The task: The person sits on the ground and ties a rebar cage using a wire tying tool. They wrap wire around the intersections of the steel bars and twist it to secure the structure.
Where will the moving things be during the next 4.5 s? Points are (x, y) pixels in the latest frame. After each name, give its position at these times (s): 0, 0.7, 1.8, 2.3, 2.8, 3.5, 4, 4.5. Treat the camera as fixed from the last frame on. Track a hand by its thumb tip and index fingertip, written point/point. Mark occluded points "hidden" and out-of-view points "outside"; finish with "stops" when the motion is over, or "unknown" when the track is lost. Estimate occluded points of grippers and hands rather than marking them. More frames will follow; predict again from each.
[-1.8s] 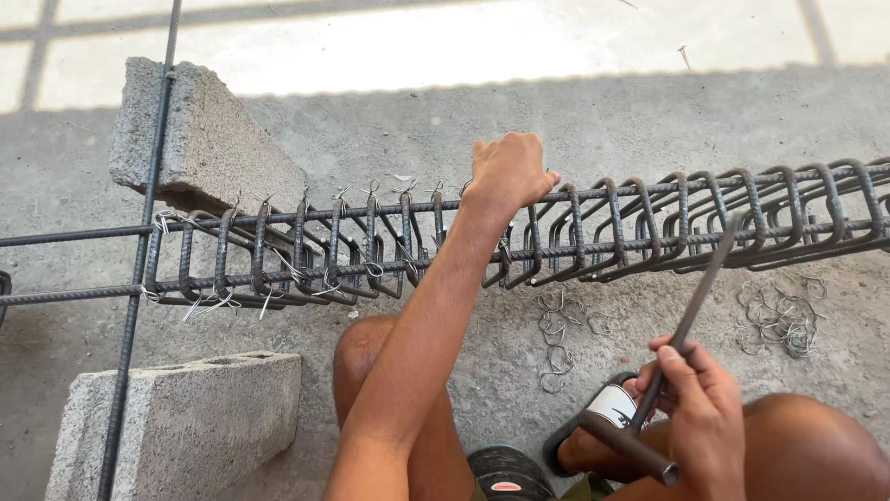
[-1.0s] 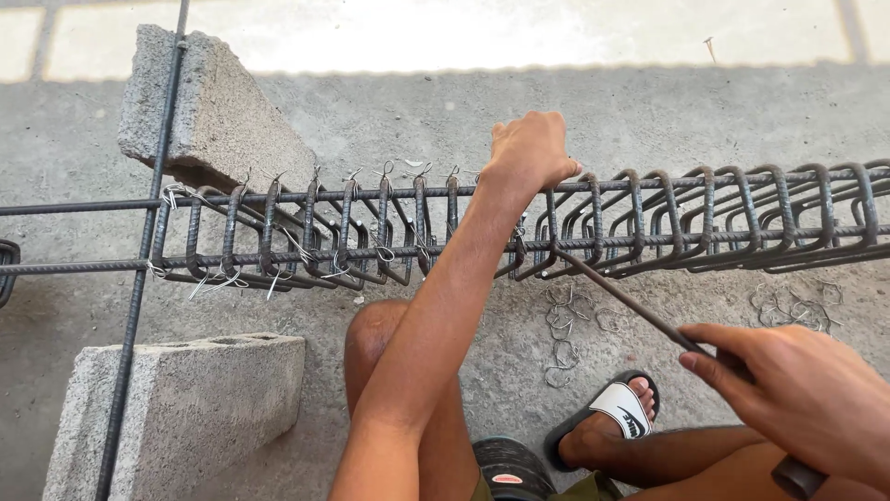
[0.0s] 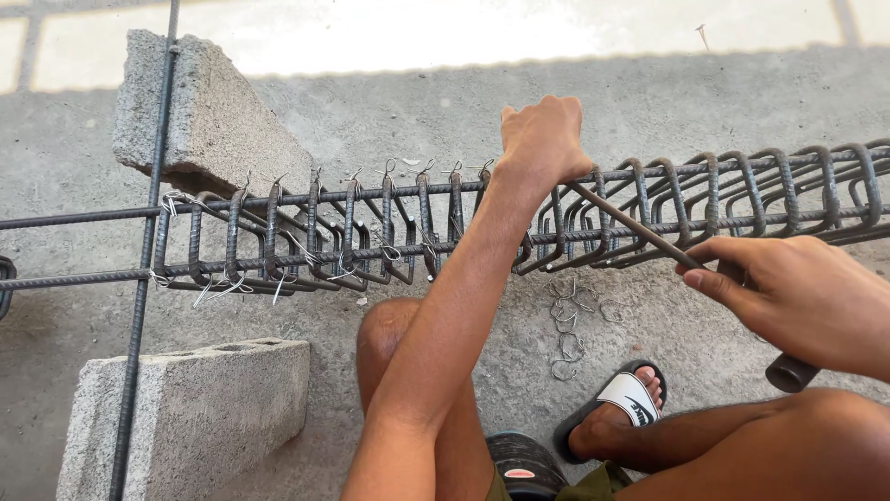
metal rebar tying hook with T-handle: (674, 253) (662, 271) (650, 264) (643, 276) (650, 286) (640, 278) (682, 219) (650, 203)
left hand: (563, 162)/(566, 154) (570, 157)/(573, 154) (554, 155)/(557, 155) (546, 154)/(554, 154) (546, 151)/(555, 145) (530, 160)/(540, 156) (578, 163)/(542, 168) (560, 192)/(530, 181)
right hand: (697, 279)/(703, 292) (702, 311)/(724, 315) (702, 332)/(681, 272) (681, 346)/(659, 285) (682, 333)/(651, 287) (664, 334)/(645, 280) (703, 296)/(699, 230) (666, 262)/(663, 199)

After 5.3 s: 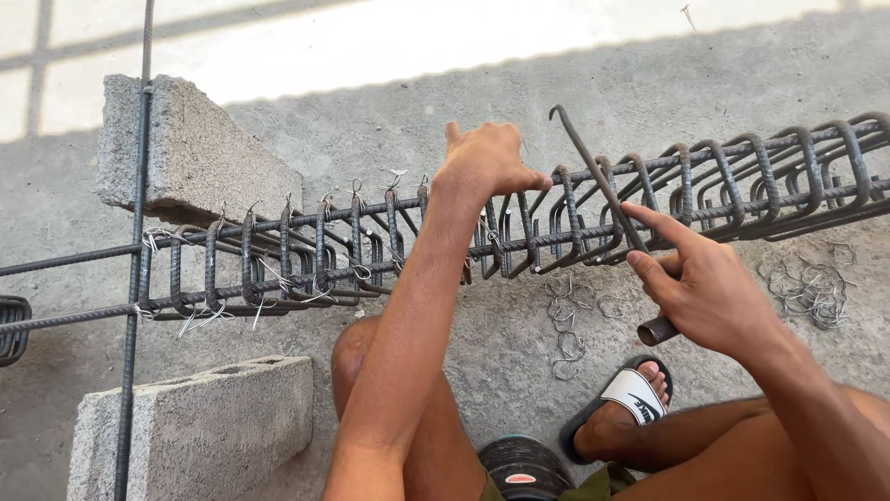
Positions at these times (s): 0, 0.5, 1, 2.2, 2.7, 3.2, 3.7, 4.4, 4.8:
metal rebar tying hook with T-handle: (616, 209) (593, 226) (560, 248) (526, 258) (541, 259) (521, 271) stops
left hand: (550, 181)/(506, 171) (508, 146)/(500, 159) (505, 150)/(498, 159) (471, 150)/(466, 160) stops
right hand: (633, 261)/(625, 208) (606, 267)/(597, 221) (563, 295)/(559, 262) (533, 308)/(521, 314) (543, 302)/(532, 310) (530, 316)/(522, 323) (527, 306)/(512, 312) (532, 307)/(518, 315) (532, 315)/(523, 324)

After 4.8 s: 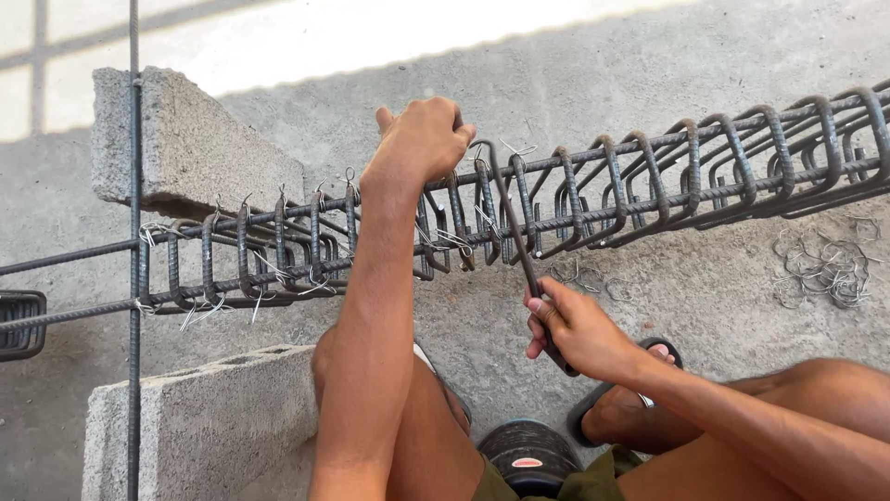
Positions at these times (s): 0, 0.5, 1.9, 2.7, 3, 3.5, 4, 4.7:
metal rebar tying hook with T-handle: (523, 253) (562, 211) (626, 174) (615, 174) (612, 173) (621, 178) stops
left hand: (463, 132)/(458, 147) (476, 117)/(465, 129) (532, 322)/(528, 332) (554, 302)/(554, 298) (567, 302)/(563, 298) (574, 285)/(574, 280) (571, 283)/(572, 276) (560, 292)/(553, 292)
right hand: (534, 305)/(525, 315) (567, 251)/(550, 267) (659, 209)/(678, 222) (632, 234)/(655, 240) (620, 234)/(646, 231) (624, 225)/(647, 226) (618, 225)/(644, 221) (625, 228)/(635, 224)

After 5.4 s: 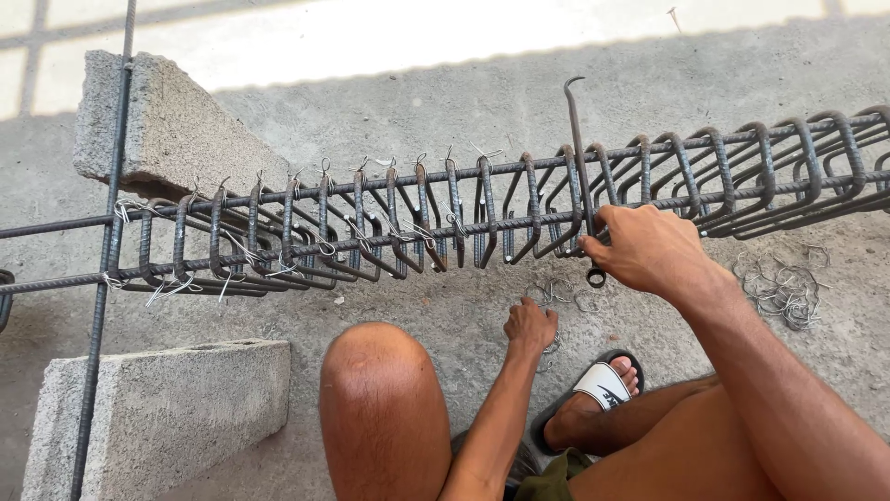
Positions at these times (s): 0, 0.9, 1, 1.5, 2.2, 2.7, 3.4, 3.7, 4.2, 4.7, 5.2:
short piece of silver tie wire: hidden hidden (550, 300) (550, 347) (546, 233) (561, 251) (569, 282) (564, 270) (544, 250) (543, 262) (532, 283)
left hand: (552, 313)/(528, 309) (543, 321)/(549, 308) (549, 316)/(553, 310) (540, 352)/(544, 353) (526, 236)/(527, 233) (542, 249)/(531, 294) (559, 280)/(508, 300) (549, 261)/(508, 291) (531, 246)/(501, 278) (529, 264)/(484, 286) (511, 287)/(499, 295)
right hand: (590, 242)/(602, 238) (591, 242)/(600, 238) (589, 242)/(599, 239) (615, 230)/(629, 231) (590, 229)/(546, 270) (576, 257)/(569, 289) (574, 279)/(552, 270) (592, 239)/(541, 254) (565, 259)/(544, 282) (565, 276)/(545, 284) (557, 294)/(550, 299)

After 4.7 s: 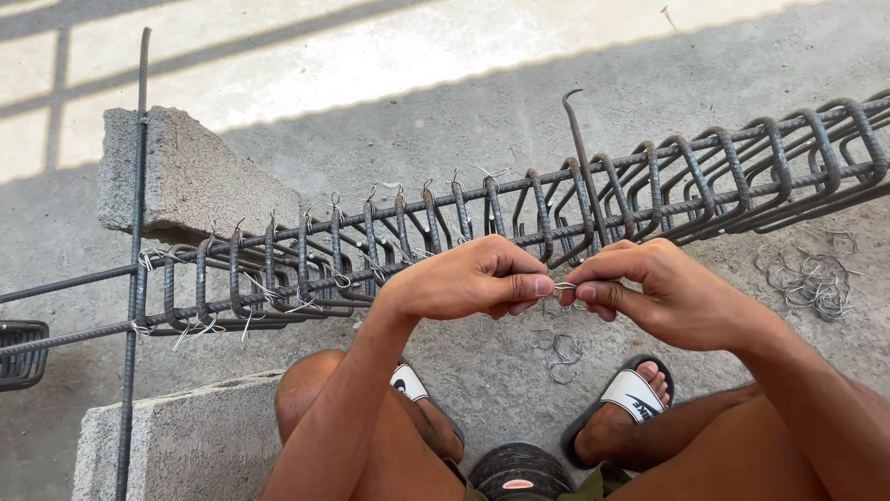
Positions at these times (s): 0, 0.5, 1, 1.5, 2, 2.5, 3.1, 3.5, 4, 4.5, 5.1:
short piece of silver tie wire: (563, 285) (552, 303) (546, 274) (544, 296) (544, 276) (563, 294) (554, 265) (568, 263) (565, 268) (581, 301) (567, 256)
left hand: (550, 290)/(506, 315) (532, 308)/(519, 316) (526, 274)/(506, 312) (529, 290)/(490, 320) (532, 264)/(502, 316) (546, 294)/(504, 318) (547, 255)/(542, 289) (562, 252)/(545, 265) (557, 241)/(546, 276) (561, 282)/(552, 297) (552, 234)/(532, 253)
right hand: (586, 297)/(567, 306) (579, 312)/(572, 317) (571, 295)/(561, 275) (584, 307)/(561, 303) (580, 287)/(566, 275) (618, 289)/(582, 283) (574, 285)/(564, 264) (577, 275)/(556, 274) (574, 274)/(574, 305) (584, 303)/(594, 352) (583, 273)/(560, 290)

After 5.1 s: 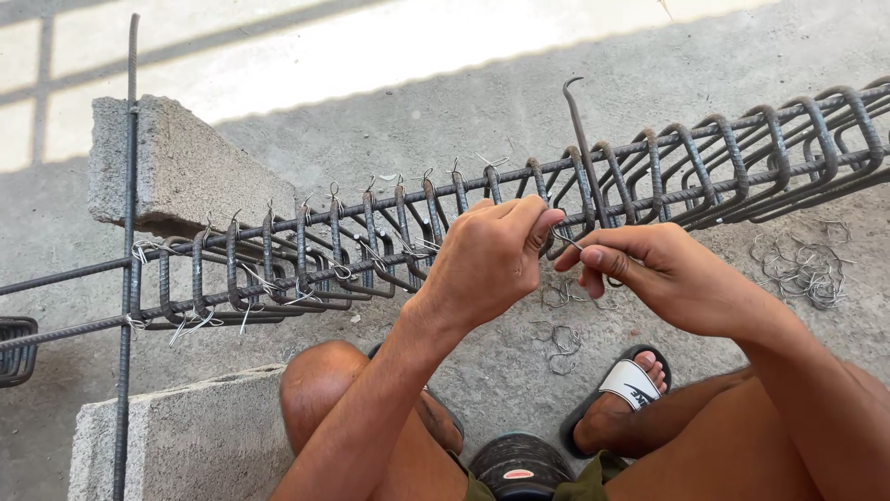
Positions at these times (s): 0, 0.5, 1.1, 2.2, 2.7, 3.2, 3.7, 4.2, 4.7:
short piece of silver tie wire: (569, 241) (567, 229) (550, 210) (559, 228) (554, 236) (553, 234) (569, 228) (552, 229) hidden
left hand: (554, 217)/(533, 237) (549, 198)/(544, 234) (519, 182)/(511, 214) (548, 191)/(533, 240) (544, 194)/(546, 238) (539, 183)/(546, 236) (568, 202)/(564, 225) (540, 189)/(514, 227) (514, 183)/(478, 213)
right hand: (585, 258)/(561, 275) (581, 264)/(585, 294) (587, 249)/(578, 236) (602, 267)/(580, 276) (611, 276)/(575, 282) (610, 272)/(577, 269) (585, 237)/(587, 254) (579, 261)/(566, 257) (567, 314)/(558, 327)

